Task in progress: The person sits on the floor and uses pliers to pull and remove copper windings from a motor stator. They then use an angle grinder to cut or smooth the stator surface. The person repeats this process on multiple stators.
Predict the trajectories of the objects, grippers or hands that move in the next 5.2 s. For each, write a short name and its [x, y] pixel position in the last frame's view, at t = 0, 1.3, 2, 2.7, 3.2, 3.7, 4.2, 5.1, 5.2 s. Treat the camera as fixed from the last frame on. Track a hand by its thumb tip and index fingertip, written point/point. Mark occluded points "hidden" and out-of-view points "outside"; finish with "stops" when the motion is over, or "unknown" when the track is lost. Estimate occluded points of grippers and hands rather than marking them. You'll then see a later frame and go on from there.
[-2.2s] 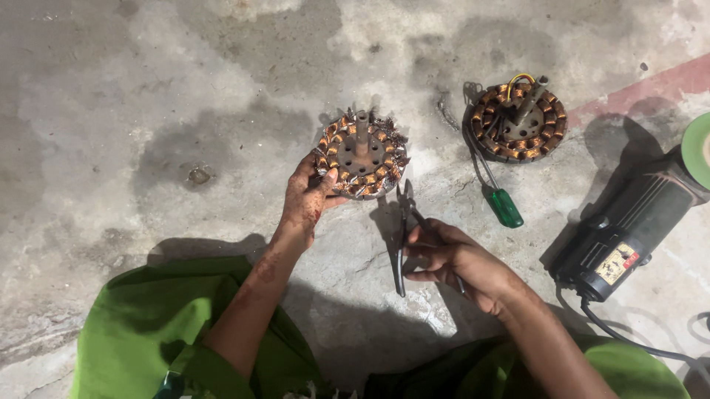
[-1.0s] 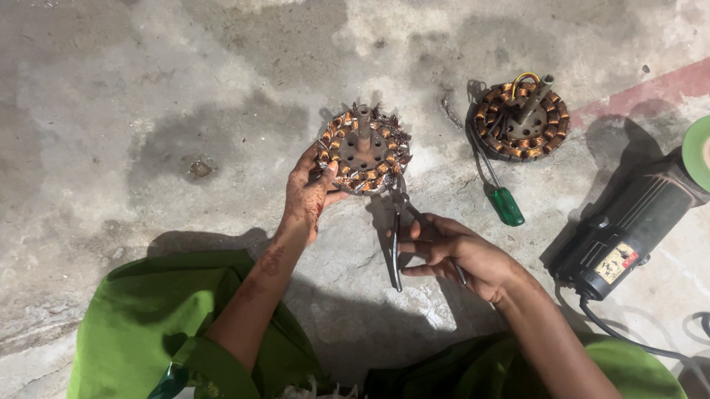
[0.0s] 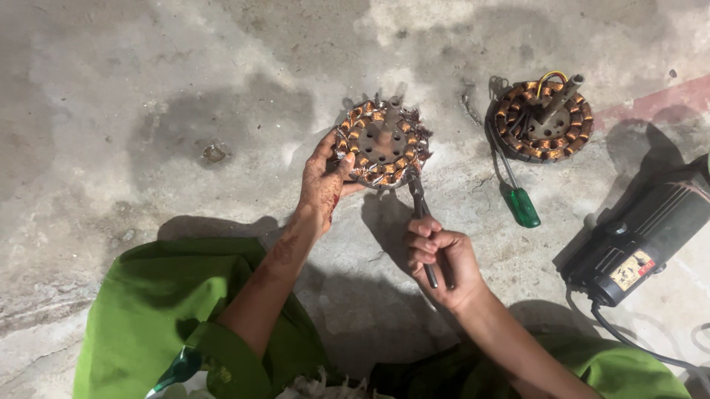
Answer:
motor stator with frayed cut copper windings: [382, 144] [388, 143] [395, 144] [396, 149] [393, 144] [389, 143] [392, 143] [397, 146] [398, 148]
metal cutting pliers: [424, 222] [410, 234] [419, 235] [417, 236] [416, 231] [412, 240] [414, 230] [420, 233] [423, 233]
left hand: [351, 158]/[341, 130] [355, 156]/[344, 130] [371, 164]/[351, 128] [374, 169]/[354, 127] [362, 159]/[346, 134] [362, 162]/[344, 135] [365, 163]/[345, 134] [377, 166]/[353, 126] [378, 166]/[355, 126]
right hand: [431, 242]/[440, 230] [429, 276]/[391, 237] [438, 272]/[404, 237] [418, 228]/[407, 232] [417, 223]/[402, 224] [414, 244]/[388, 228] [422, 228]/[391, 215] [426, 228]/[405, 224] [424, 222]/[405, 224]

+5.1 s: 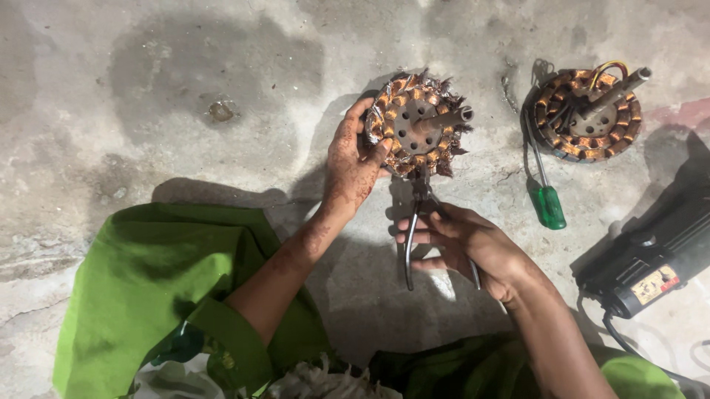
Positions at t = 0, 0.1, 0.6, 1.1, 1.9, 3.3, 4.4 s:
metal cutting pliers: [428, 219] [431, 220] [423, 220] [438, 222] [424, 235] [424, 224] [430, 226]
left hand: [391, 144]/[370, 98] [391, 145]/[372, 98] [379, 140]/[360, 106] [378, 138]/[362, 105] [374, 136]/[361, 104] [379, 136]/[362, 106] [384, 137]/[365, 108]
right hand: [436, 216]/[413, 209] [434, 209]/[412, 208] [428, 204]/[416, 213] [452, 206]/[433, 214] [440, 267]/[412, 237] [465, 248]/[425, 216] [431, 225]/[415, 234]

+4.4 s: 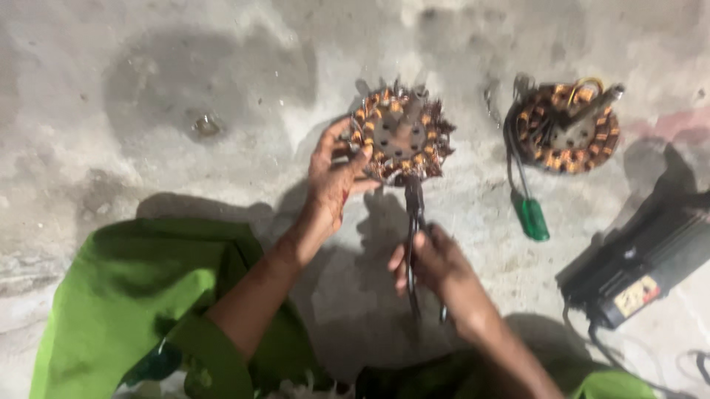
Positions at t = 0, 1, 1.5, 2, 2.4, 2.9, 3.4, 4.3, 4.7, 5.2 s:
metal cutting pliers: [418, 237] [422, 236] [423, 238] [416, 235] [440, 230] [422, 239] [428, 233] [440, 232] [433, 234] [429, 234]
left hand: [372, 149]/[354, 120] [377, 161]/[358, 145] [387, 169]/[361, 147] [381, 162]/[357, 144] [383, 165]/[362, 147] [382, 166]/[357, 144] [383, 160]/[360, 146] [397, 175]/[379, 155] [385, 169]/[376, 157] [377, 163]/[372, 152]
right hand: [420, 236]/[404, 245] [431, 276]/[406, 235] [425, 240]/[410, 231] [432, 217]/[423, 242] [452, 218]/[449, 236] [426, 261]/[404, 232] [436, 275]/[412, 230] [453, 262]/[429, 240] [436, 226]/[427, 246] [446, 227]/[439, 244]

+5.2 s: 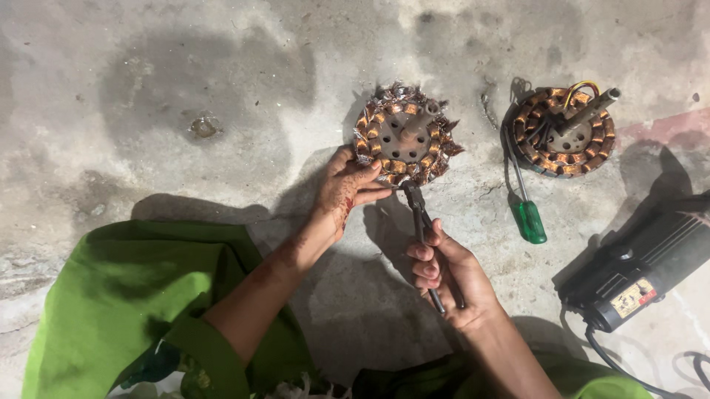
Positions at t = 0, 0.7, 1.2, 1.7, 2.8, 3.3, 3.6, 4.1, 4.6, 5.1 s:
motor stator with frayed cut copper windings: [404, 137] [398, 134] [397, 133] [395, 135] [394, 134] [395, 140] [392, 137] [382, 127] [387, 153] [387, 153]
metal cutting pliers: [427, 236] [427, 230] [439, 234] [432, 250] [427, 225] [428, 243] [467, 272] [469, 264] stops
black angle grinder with green disc: [656, 256] [656, 256] [656, 256] [656, 256] [656, 256] [656, 256] [656, 256] [656, 256] [619, 226] [621, 218]
left hand: [375, 165]/[370, 154] [387, 166]/[361, 149] [382, 162]/[364, 153] [375, 161]/[355, 150] [377, 164]/[361, 150] [376, 170]/[359, 151] [371, 167]/[354, 145] [360, 139]/[350, 128] [320, 145]/[292, 104] [528, 255]/[510, 200]
right hand: [444, 229]/[437, 246] [418, 241]/[426, 238] [452, 220]/[448, 247] [429, 267]/[413, 262] [425, 223]/[415, 247] [434, 242]/[417, 257] [476, 286]/[481, 273] [575, 240]/[599, 225] [539, 215]/[582, 222] [560, 205]/[549, 209]

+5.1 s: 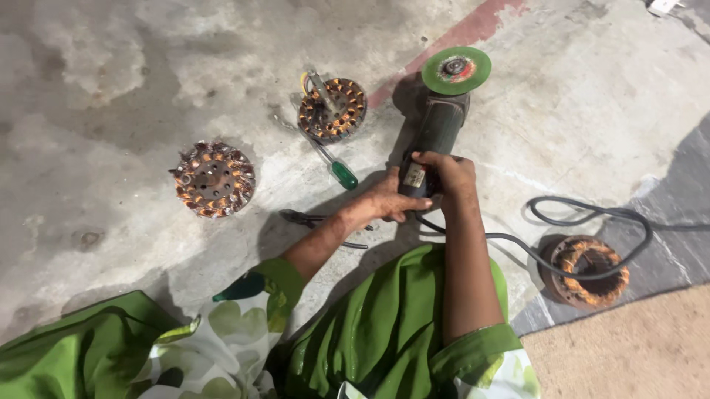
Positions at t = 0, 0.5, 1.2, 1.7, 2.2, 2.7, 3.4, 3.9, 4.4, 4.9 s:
motor stator with frayed cut copper windings: [215, 180] [215, 180] [215, 180] [215, 180] [215, 180] [215, 180] [242, 175] [236, 170] [238, 169] [243, 168]
black angle grinder with green disc: [438, 133] [438, 128] [451, 155] [411, 164] [396, 172] [408, 161] [344, 204] [326, 209] stops
left hand: [434, 203]/[409, 173] [433, 210]/[401, 165] [453, 271]/[424, 184] [417, 268]/[415, 198] [412, 278]/[405, 213] [416, 271]/[422, 221] [247, 184]/[254, 189] [256, 182]/[260, 184] stops
right hand: [422, 152]/[425, 160] [432, 108]/[420, 122] [484, 151]/[441, 121] [429, 171]/[405, 149] [410, 181]/[396, 161] [420, 173]/[403, 158] [379, 232]/[378, 202] [370, 240]/[367, 203] stops

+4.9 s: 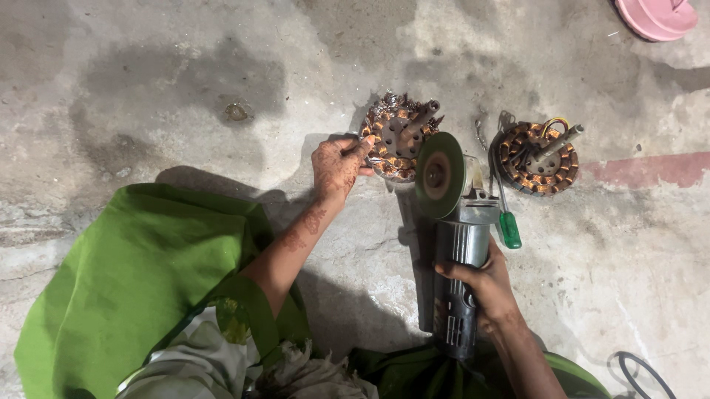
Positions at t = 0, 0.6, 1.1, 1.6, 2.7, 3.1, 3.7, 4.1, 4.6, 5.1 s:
black angle grinder with green disc: [461, 246] [462, 241] [461, 240] [460, 239] [577, 258] [567, 248] [572, 249] [564, 248] [567, 239] [584, 252]
left hand: [372, 140]/[370, 141] [371, 140]/[369, 141] [373, 141]/[372, 141] [372, 140]/[371, 140] [446, 229]/[456, 196] [496, 278]/[550, 238] [502, 238]/[513, 231] [478, 237]/[493, 230] [467, 245]/[473, 242] [449, 243]/[466, 222]
right hand: [442, 272]/[456, 234] [441, 266]/[455, 229] [440, 264]/[453, 228] [439, 266]/[454, 228] [606, 256]/[578, 229] [599, 244]/[564, 211] [569, 237]/[534, 225] [545, 227]/[525, 226] [534, 230]/[524, 230] [538, 262]/[607, 271]

